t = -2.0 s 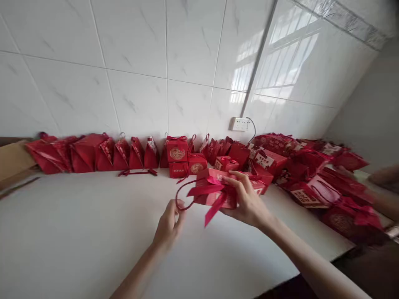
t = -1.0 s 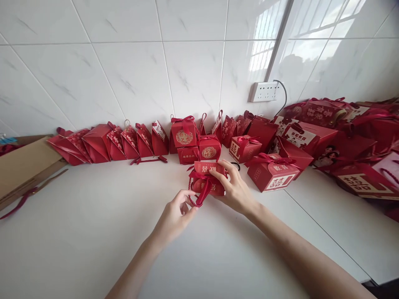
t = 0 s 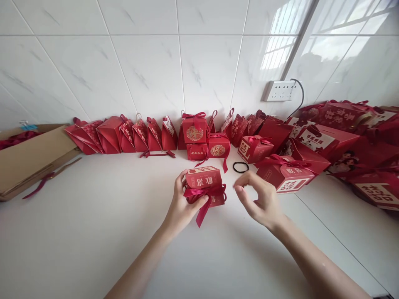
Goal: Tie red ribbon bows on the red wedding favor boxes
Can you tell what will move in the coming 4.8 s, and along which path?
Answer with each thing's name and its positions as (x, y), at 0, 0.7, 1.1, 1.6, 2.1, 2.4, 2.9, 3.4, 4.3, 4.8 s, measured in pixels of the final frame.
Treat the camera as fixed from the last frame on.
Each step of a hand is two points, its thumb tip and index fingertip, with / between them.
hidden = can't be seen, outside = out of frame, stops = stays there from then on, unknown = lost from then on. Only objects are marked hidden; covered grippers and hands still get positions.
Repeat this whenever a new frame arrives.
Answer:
left hand: (205, 193)/(188, 171) (205, 192)/(189, 172) (209, 196)/(192, 171) (194, 186)/(187, 179) (194, 187)/(190, 196) (194, 187)/(189, 199) (198, 189)/(194, 194) (194, 186)/(188, 197) (190, 185)/(184, 198) (212, 209)/(208, 216)
right hand: (236, 186)/(236, 193) (223, 219)/(231, 229) (223, 180)/(236, 204) (221, 185)/(226, 195) (219, 191)/(225, 195) (222, 187)/(228, 196) (225, 182)/(232, 195) (225, 184)/(230, 194) (222, 192)/(228, 185) (213, 209)/(217, 171)

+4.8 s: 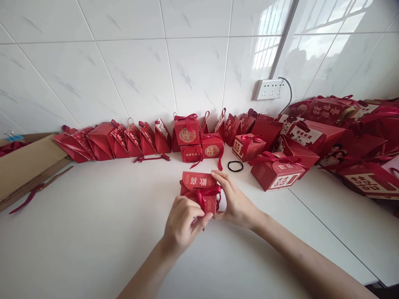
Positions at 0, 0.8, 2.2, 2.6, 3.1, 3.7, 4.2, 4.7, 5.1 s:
red favor box with ribbon bow and cord handles: (200, 192) (202, 190) (201, 194) (201, 194) (202, 196) (205, 202) (200, 195) stops
left hand: (206, 210)/(202, 218) (183, 190)/(180, 185) (184, 196)/(183, 199) (187, 198)/(184, 197) (184, 197)/(184, 198) (184, 194)/(181, 193) (184, 186)/(172, 206) (185, 190)/(176, 207) (187, 195)/(178, 207)
right hand: (209, 211)/(210, 172) (211, 206)/(211, 174) (213, 211)/(209, 177) (213, 211)/(209, 177) (215, 209)/(209, 180) (215, 208)/(209, 182) (213, 212)/(207, 177) stops

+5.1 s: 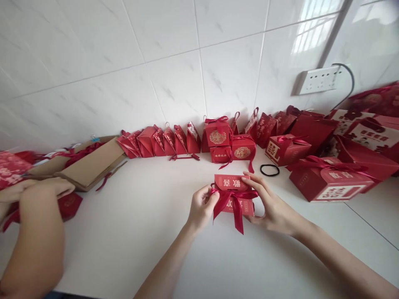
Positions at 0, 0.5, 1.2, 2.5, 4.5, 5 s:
red favor box with ribbon bow and cord handles: (234, 195) (234, 196) (237, 197) (231, 198) (185, 236) (163, 285)
left hand: (219, 193)/(210, 203) (216, 190)/(210, 204) (221, 196)/(211, 208) (217, 198)/(217, 202) (27, 179)/(43, 191) unknown
right hand: (246, 209)/(240, 179) (244, 219)/(241, 178) (249, 190)/(264, 207) (241, 216)/(239, 178) unknown

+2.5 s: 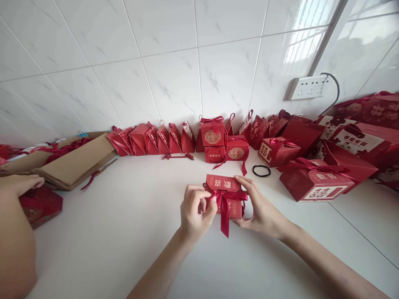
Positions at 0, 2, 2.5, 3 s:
red favor box with ribbon bow and cord handles: (224, 196) (178, 235) (153, 286) (246, 236)
left hand: (211, 196)/(211, 201) outside/(20, 187) unknown

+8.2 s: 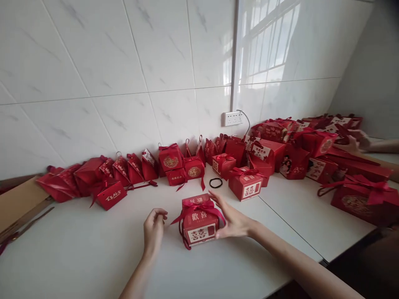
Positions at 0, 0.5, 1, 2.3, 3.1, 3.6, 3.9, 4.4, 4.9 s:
red favor box with ribbon bow and cord handles: (199, 219) (200, 221) (198, 221) (194, 227) (196, 224) stops
left hand: (164, 215)/(167, 215) (181, 212)/(182, 221) (184, 215)/(173, 233) (186, 206)/(171, 226) (178, 212)/(178, 230) (177, 223)/(176, 238) (179, 226)/(177, 242) (182, 231)/(176, 248) (179, 227)/(172, 245)
right hand: (215, 239)/(209, 190) (206, 193)/(220, 207) (204, 203)/(216, 212) (199, 210)/(212, 217) (203, 209)/(217, 218) (206, 210)/(218, 218) (207, 214)/(220, 221) (208, 223)/(220, 226) (208, 218)/(221, 224)

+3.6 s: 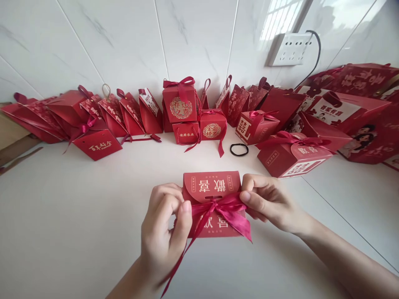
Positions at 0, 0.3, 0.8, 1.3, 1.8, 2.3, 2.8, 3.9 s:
red favor box with ribbon bow and cord handles: (213, 204) (214, 204) (215, 205) (215, 205) (215, 205) (214, 205) (215, 205) (206, 197)
left hand: (182, 201)/(180, 227) (185, 205)/(181, 232) (190, 213)/(179, 243) (185, 206)/(172, 235) (186, 203)/(172, 231) (194, 207)/(176, 233) (190, 204)/(176, 233) (201, 213)/(203, 225)
right hand: (239, 192)/(256, 206) (239, 199)/(259, 211) (238, 213)/(258, 220) (237, 204)/(261, 216) (238, 202)/(262, 212) (237, 205)/(260, 215) (239, 199)/(262, 211) (216, 219)/(228, 170)

